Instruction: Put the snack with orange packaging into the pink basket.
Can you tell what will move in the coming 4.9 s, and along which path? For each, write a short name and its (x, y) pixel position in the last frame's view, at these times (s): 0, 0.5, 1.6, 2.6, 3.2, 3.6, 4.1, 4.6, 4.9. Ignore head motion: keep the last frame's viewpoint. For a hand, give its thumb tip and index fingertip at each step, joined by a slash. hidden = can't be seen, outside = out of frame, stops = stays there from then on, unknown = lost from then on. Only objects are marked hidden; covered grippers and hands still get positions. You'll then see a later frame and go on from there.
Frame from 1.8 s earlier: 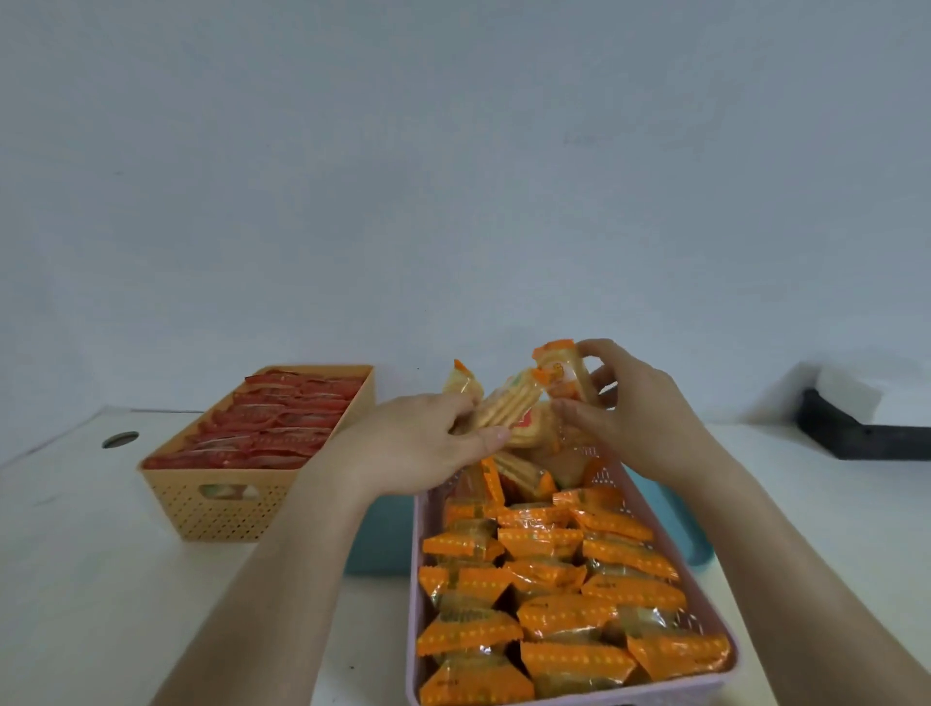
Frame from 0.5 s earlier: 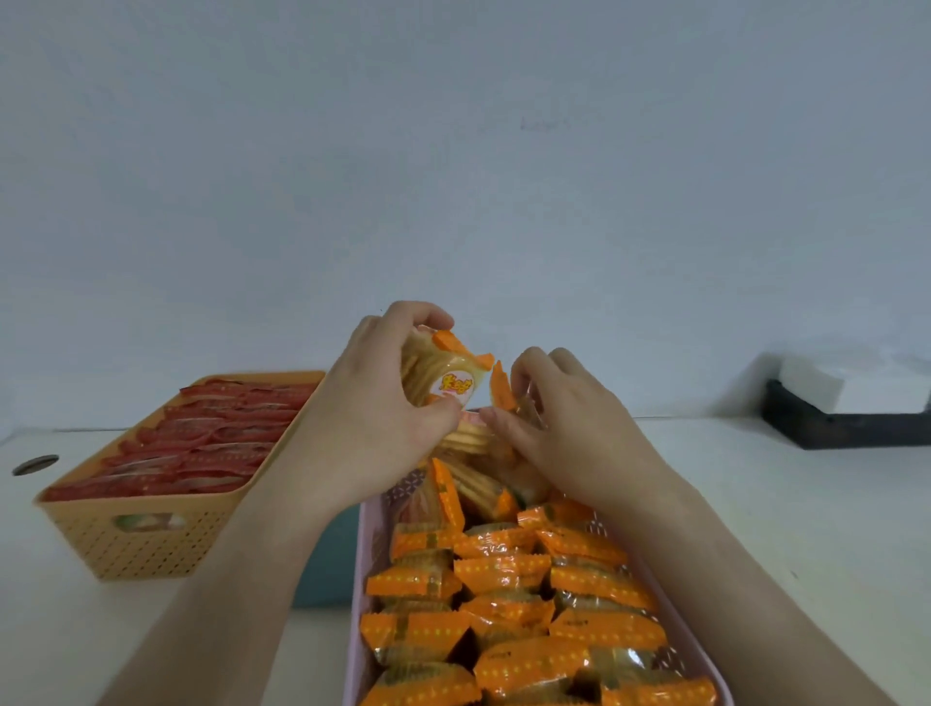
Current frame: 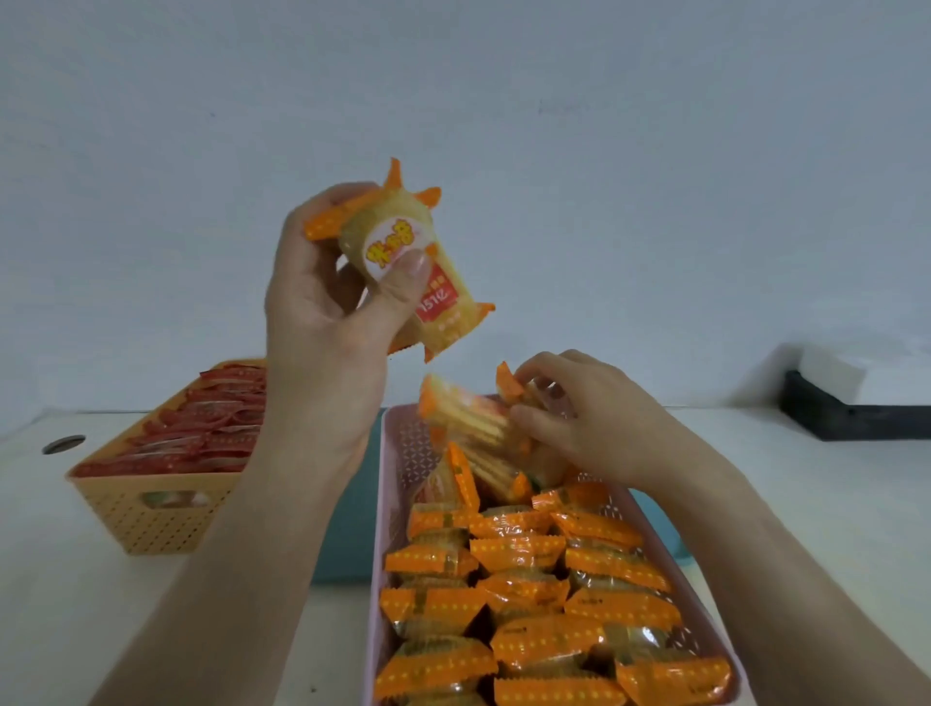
orange snack packet: (412, 271) (495, 387) (439, 446) (479, 406) (526, 407) (537, 414) (539, 364) (552, 336) (569, 319)
orange snack packet: (371, 262) (477, 382) (514, 436) (531, 488) (531, 488) (545, 485) (534, 419) (545, 395) (557, 371)
orange snack packet: (448, 480) (448, 480) (448, 480) (448, 480) (446, 484) (439, 494) (419, 508) stops
orange snack packet: (496, 472) (496, 472) hidden hidden hidden hidden (482, 486) (508, 495) (498, 440)
left hand: (432, 262)/(391, 204) (502, 411)/(504, 325) (463, 470)/(486, 396) (492, 385)/(513, 334) (451, 490)/(469, 462) (437, 480)/(444, 475) (459, 448)/(465, 468) (515, 505)/(536, 471) (480, 419)/(492, 417)
right hand: (509, 404)/(506, 382) (490, 398)/(482, 328) (499, 407)/(516, 414) (471, 429)/(490, 368) (503, 429)/(488, 372) (514, 479)/(497, 385) (523, 433)/(519, 337) (539, 349)/(548, 339) (557, 325)/(566, 319)

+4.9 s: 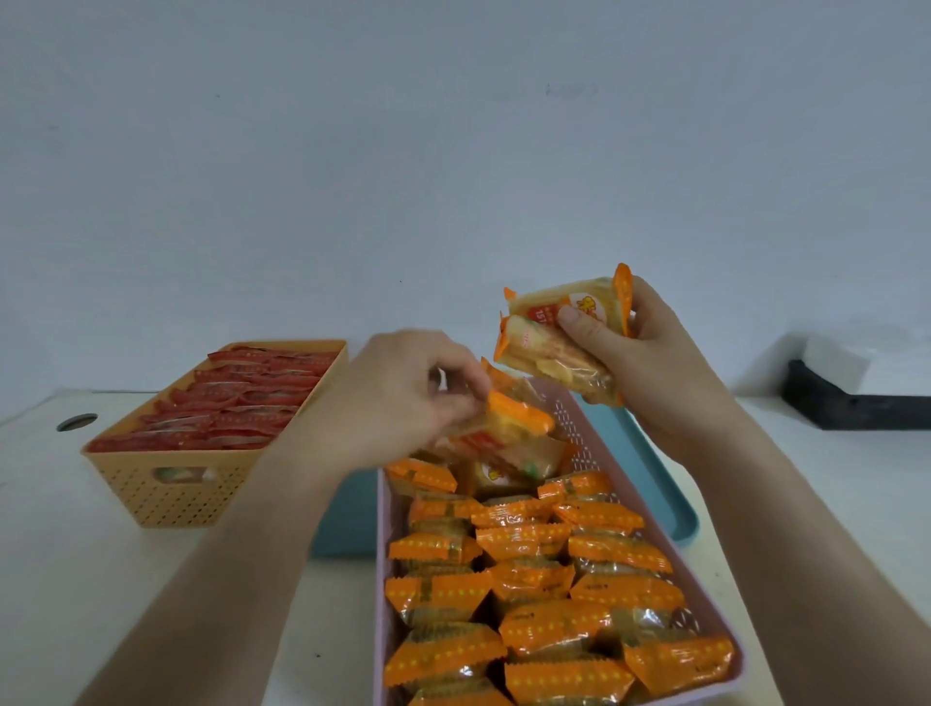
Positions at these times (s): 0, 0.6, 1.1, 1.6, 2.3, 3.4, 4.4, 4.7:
orange snack packet: (570, 306) (490, 404) (422, 379) (480, 351) (493, 421) (482, 415) (478, 389) (486, 394)
orange snack packet: (557, 357) (520, 440) (503, 455) (516, 487) stops
orange snack packet: (498, 422) (456, 472) stops
orange snack packet: hidden hidden (477, 404) (521, 426) (546, 388) (511, 442) (521, 437) (513, 444)
left hand: (481, 402)/(493, 401) (471, 386)/(460, 361) (431, 343)/(433, 333) (479, 318)/(479, 303) (494, 470)/(506, 370) (475, 420)/(506, 417) (469, 355)/(486, 358) (488, 356)/(509, 367)
right hand: (558, 311)/(568, 306) (477, 432)/(485, 389) (504, 459)/(492, 417) (540, 445)/(546, 431) (577, 356)/(574, 335) (525, 493)/(488, 432) (516, 413)/(506, 405) (504, 437)/(508, 419)

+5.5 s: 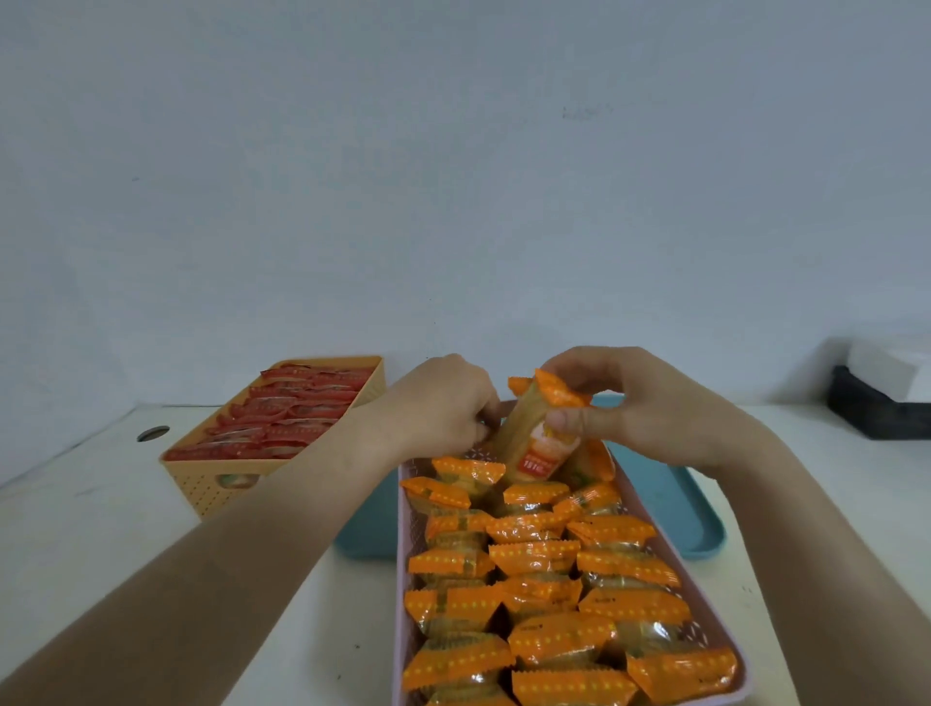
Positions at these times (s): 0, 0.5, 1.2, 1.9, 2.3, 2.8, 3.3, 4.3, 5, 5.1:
orange snack packet: (535, 429) (567, 411) (565, 413) (533, 417) (480, 404) (472, 380) (492, 415) (499, 357) (483, 447) (486, 423)
orange snack packet: (468, 475) (493, 492) (486, 493) (483, 481) (483, 481) (483, 481) (483, 481) hidden hidden hidden
left hand: (484, 416)/(505, 419) (519, 463)/(498, 454) (518, 471)/(501, 440) (505, 424)/(526, 382) (487, 419)/(513, 380) (467, 370)/(481, 323) (469, 400)/(481, 346) (449, 425)/(452, 427) (445, 488)/(447, 464) (451, 480)/(446, 460)
right hand: (542, 414)/(532, 384) (570, 383)/(562, 341) (568, 390)/(560, 348) (541, 438)/(513, 393) (515, 453)/(489, 398) (563, 445)/(553, 407) (480, 425)/(470, 356) (501, 343)/(504, 318) (478, 438)/(467, 413) (489, 408)/(480, 388)

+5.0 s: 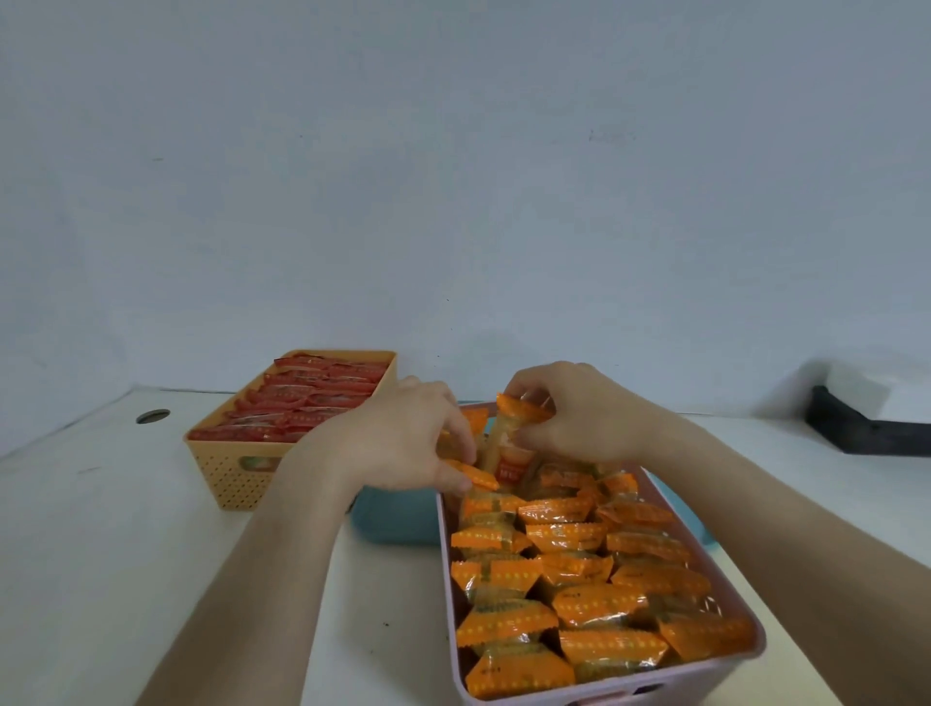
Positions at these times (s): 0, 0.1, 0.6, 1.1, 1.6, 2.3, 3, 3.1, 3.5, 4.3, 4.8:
orange snack packet: (514, 440) (518, 418) (604, 385) (618, 379) (639, 404) (670, 405) (620, 385) (608, 396) (580, 440) (584, 455) (584, 455)
orange snack packet: (471, 477) (473, 467) (493, 477) hidden hidden hidden hidden hidden hidden hidden hidden
left hand: (480, 476)/(479, 455) (484, 470)/(476, 451) (540, 428)/(530, 433) (556, 454)/(553, 467) (546, 444)/(541, 439) (596, 466)/(597, 439) (598, 476)/(604, 460) (594, 475)/(601, 456) (591, 473)/(587, 455) (569, 422)/(536, 432) (538, 445)/(527, 434)
right hand: (510, 431)/(499, 408) (522, 404)/(513, 384) (624, 370)/(614, 356) (635, 368)/(634, 345) (646, 381)/(638, 352) (682, 368)/(676, 362) (626, 367)/(613, 339) (611, 380)/(594, 357) (589, 442)/(558, 457) (583, 394)/(571, 380) (582, 404)/(558, 404)

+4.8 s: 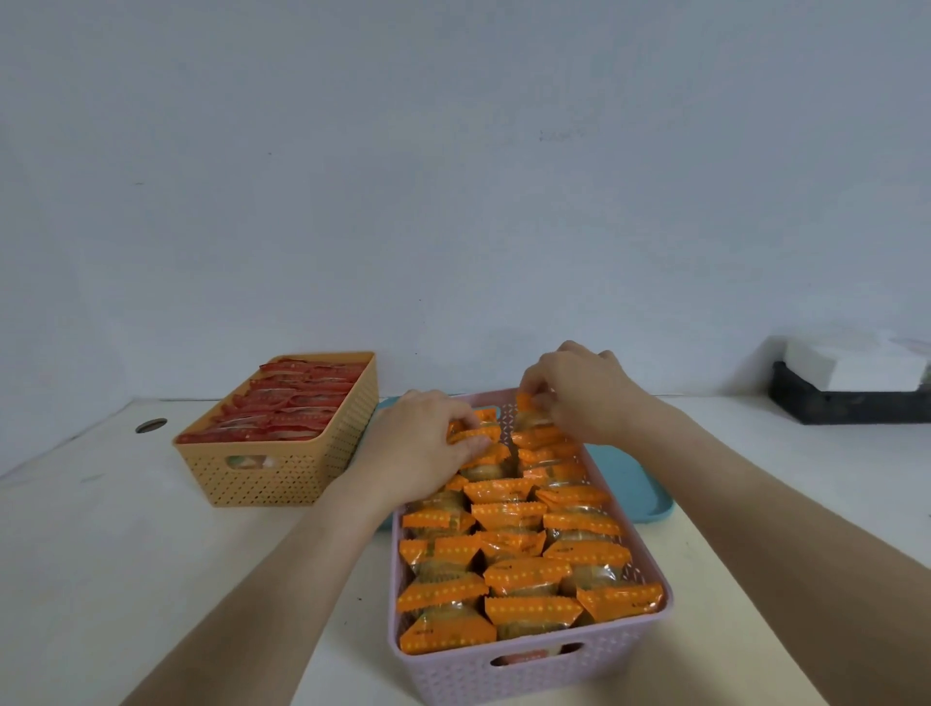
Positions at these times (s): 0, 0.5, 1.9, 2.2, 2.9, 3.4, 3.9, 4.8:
pink perforated basket: (519, 559) (519, 559) (550, 488) (607, 472) (569, 431) stops
yellow basket of red snack packets: (276, 429) (276, 429) (276, 429) (276, 429) (276, 429) (276, 429) (276, 429) (348, 408)
left hand: (492, 431)/(485, 421) (491, 448)/(470, 396) (464, 497)/(489, 440) (546, 448)/(560, 417) (544, 469)/(513, 403) (530, 466)/(521, 396) (237, 427)/(196, 409) (291, 413)/(283, 407)
right hand: (535, 391)/(515, 392) (514, 406)/(509, 391) (633, 455)/(611, 471) (698, 446)/(675, 451) (635, 413)/(613, 402) (645, 398)/(635, 398) (364, 418)/(382, 417) (421, 407)/(400, 419)

